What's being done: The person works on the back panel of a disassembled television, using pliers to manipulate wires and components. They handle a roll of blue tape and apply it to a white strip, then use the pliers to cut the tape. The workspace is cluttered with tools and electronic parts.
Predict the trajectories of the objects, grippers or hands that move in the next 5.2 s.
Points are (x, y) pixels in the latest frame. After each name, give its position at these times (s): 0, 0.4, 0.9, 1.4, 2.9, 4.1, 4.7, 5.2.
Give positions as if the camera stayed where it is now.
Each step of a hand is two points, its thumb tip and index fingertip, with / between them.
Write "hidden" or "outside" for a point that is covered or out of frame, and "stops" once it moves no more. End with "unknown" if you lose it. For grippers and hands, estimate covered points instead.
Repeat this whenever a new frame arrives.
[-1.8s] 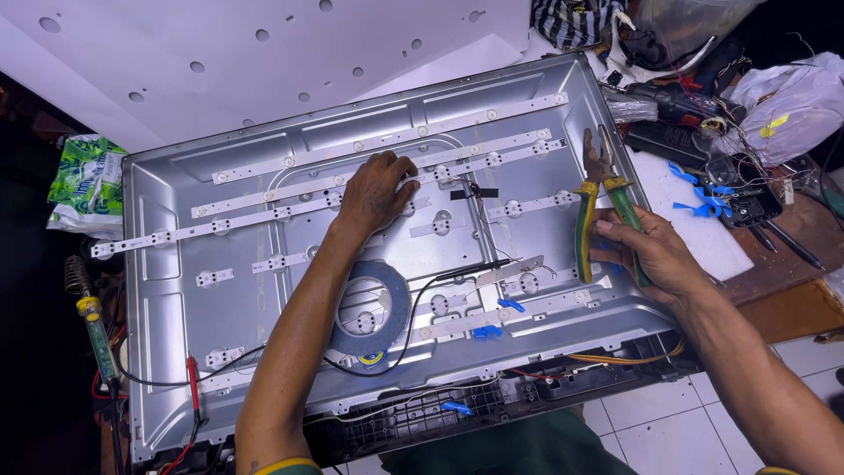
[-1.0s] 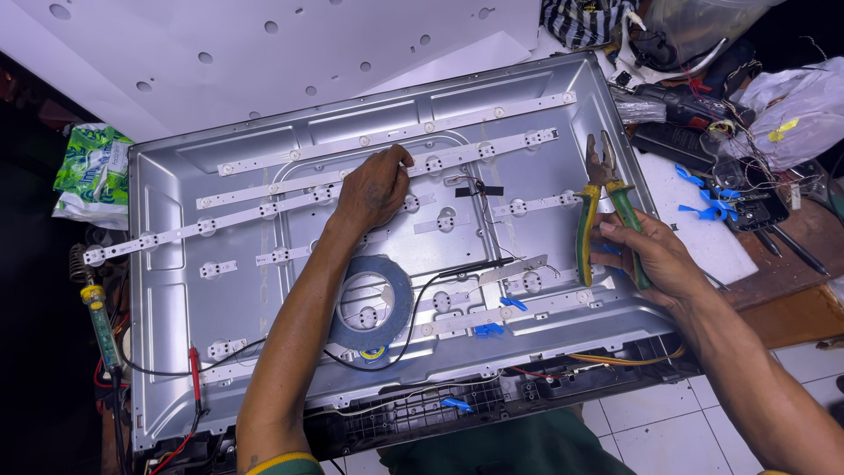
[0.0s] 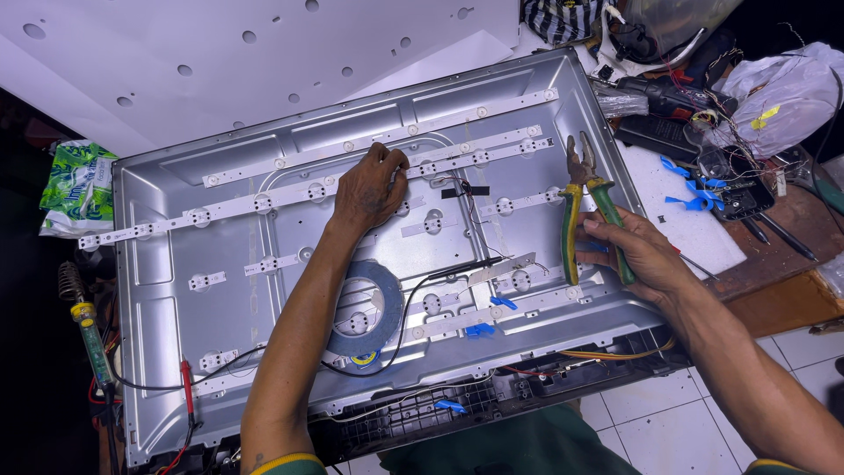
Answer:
green and yellow pliers: (589, 198) (591, 196) (583, 199) (573, 210) stops
left hand: (398, 172)/(403, 168) (414, 168)/(410, 169) (416, 168)/(408, 170) (414, 168)/(407, 170) (422, 172)/(412, 170) (423, 170)/(420, 169) stops
right hand: (580, 222)/(586, 229) (585, 221)/(594, 229) (576, 224)/(582, 231) (566, 233)/(574, 238) stops

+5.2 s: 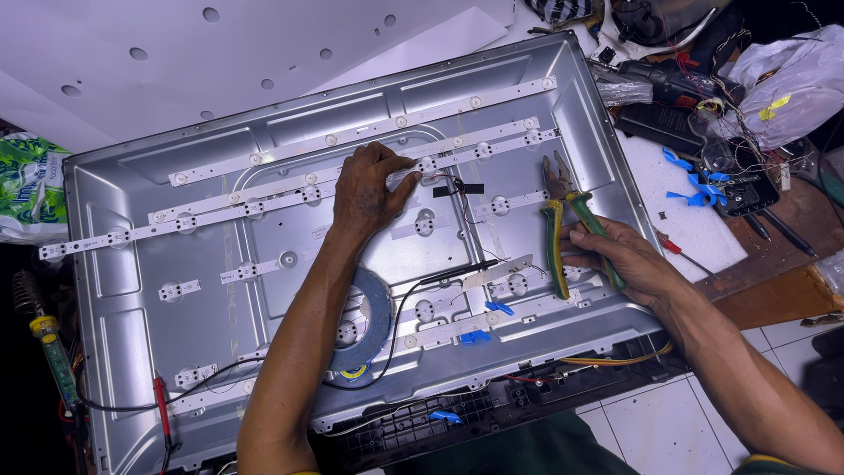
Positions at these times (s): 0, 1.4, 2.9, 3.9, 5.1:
left hand: (415, 170)/(412, 167) (418, 168)/(420, 166) (417, 171)/(424, 158) (412, 178)/(426, 153) (434, 174)/(438, 151)

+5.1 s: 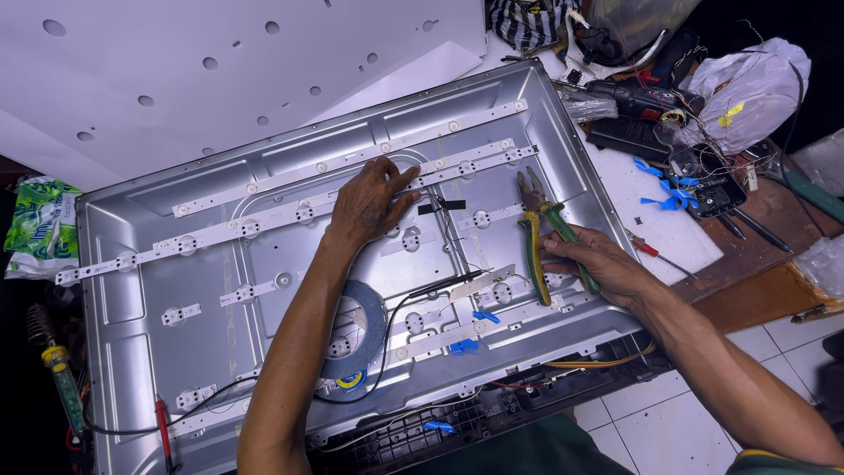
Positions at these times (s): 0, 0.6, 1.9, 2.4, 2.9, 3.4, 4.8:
green and yellow pliers: (546, 223) (546, 223) (545, 224) (546, 223) (545, 223) (554, 219) (630, 178)
right hand: (544, 244)/(552, 251) (543, 245)/(552, 251) (544, 244)/(552, 251) (544, 245)/(551, 252) (543, 243)/(550, 251) (557, 240)/(561, 243) (623, 212)/(631, 202)

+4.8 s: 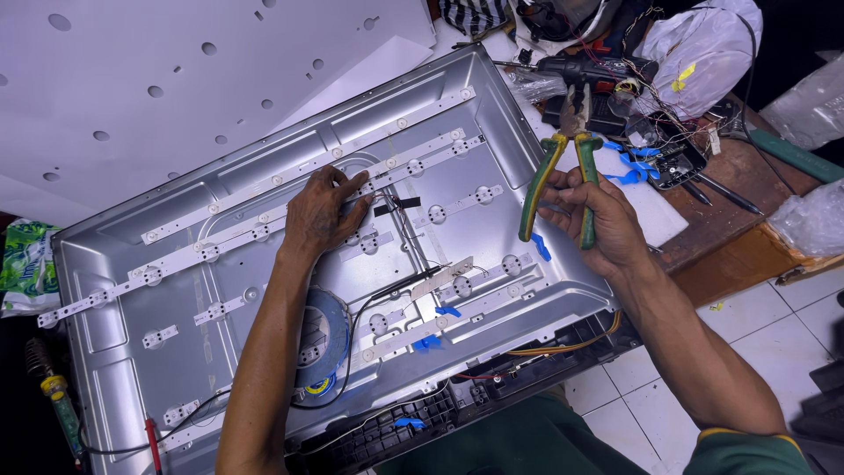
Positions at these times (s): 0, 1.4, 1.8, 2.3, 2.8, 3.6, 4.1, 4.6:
green and yellow pliers: (567, 158) (546, 165) (473, 212) (431, 200) (418, 208) (415, 235) (452, 213) (454, 215)
long white LED strip: (264, 230) (259, 226) (277, 217) (253, 257) (243, 270) (265, 301) (274, 268) (264, 278)
left hand: (368, 197)/(366, 176) (364, 189)/(362, 166) (357, 178)/(356, 149) (348, 178)/(333, 138) (343, 181)/(322, 144) (365, 179)/(342, 145) (362, 178)/(341, 149) (354, 198)/(354, 163)
right hand: (563, 194)/(571, 183) (542, 205)/(549, 193) (488, 257)/(483, 244) (441, 244)/(444, 230) (434, 252)/(432, 236) (423, 234)/(415, 222) (466, 237)/(424, 222) (462, 236)/(436, 227)

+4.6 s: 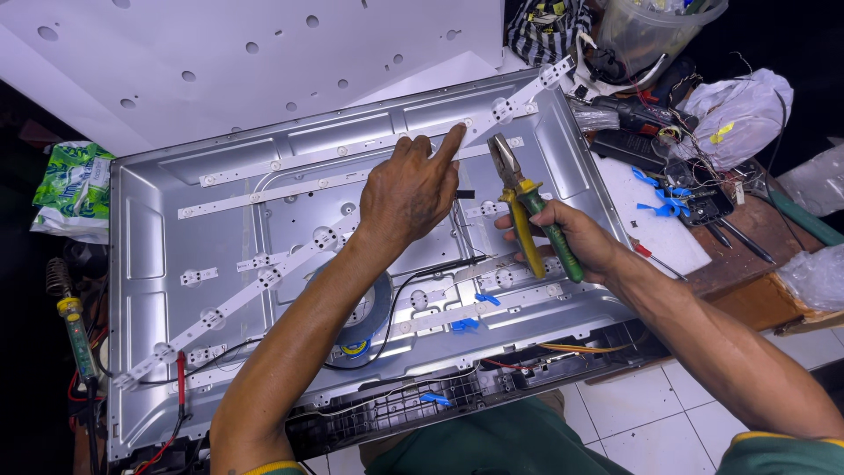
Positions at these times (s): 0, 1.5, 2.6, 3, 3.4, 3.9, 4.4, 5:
left hand: (454, 164)/(460, 134) (466, 179)/(478, 147) (464, 181)/(472, 151) (479, 154)/(474, 162) (491, 158)/(477, 174) (489, 157)/(487, 174) (493, 155)/(492, 157) (499, 147)/(494, 153)
right hand: (535, 221)/(501, 214) (515, 199)/(496, 207) (506, 198)/(499, 218) (498, 205)/(502, 220) (516, 226)/(501, 224) (515, 215)/(507, 208) (523, 215)/(507, 212) (535, 213)/(509, 216)

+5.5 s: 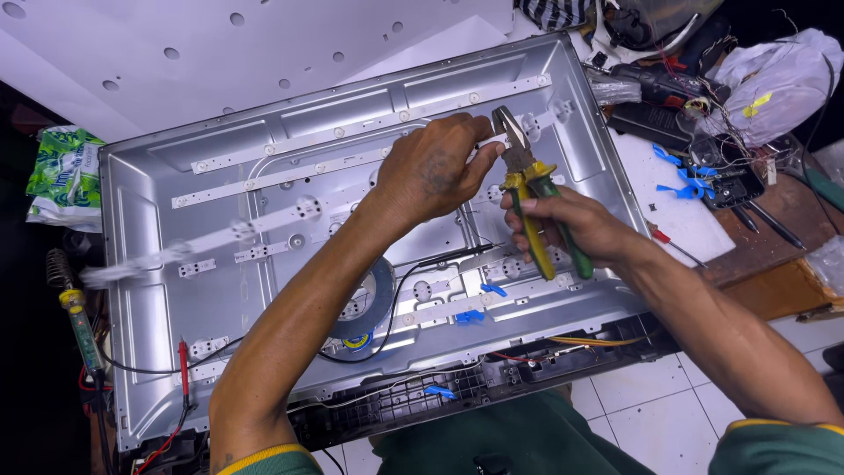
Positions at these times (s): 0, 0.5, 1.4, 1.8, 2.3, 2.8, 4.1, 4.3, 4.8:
green and yellow pliers: (534, 189) (534, 201) (513, 246) (489, 247) (477, 241) (477, 244) (486, 255) stops
long white LED strip: (336, 201) (325, 201) (289, 280) stops
short white LED strip piece: hidden hidden (507, 168) (462, 184) (416, 146) (452, 153) (478, 219) (473, 213) (385, 211)
left hand: (494, 146)/(490, 145) (481, 167)/(484, 162) (474, 227)/(474, 220) (438, 163)/(456, 173) (441, 154)/(442, 132) (457, 170)/(459, 144) (452, 232)/(472, 218) (448, 234)/(464, 217) (381, 224)/(393, 204)
right hand: (520, 202)/(509, 221) (523, 213)/(522, 215) (526, 266)/(523, 269) (518, 263)/(505, 246) (511, 243)/(493, 234) (490, 261)/(490, 240) (486, 218)/(488, 200) (481, 212)/(482, 192) (466, 201)/(461, 175)

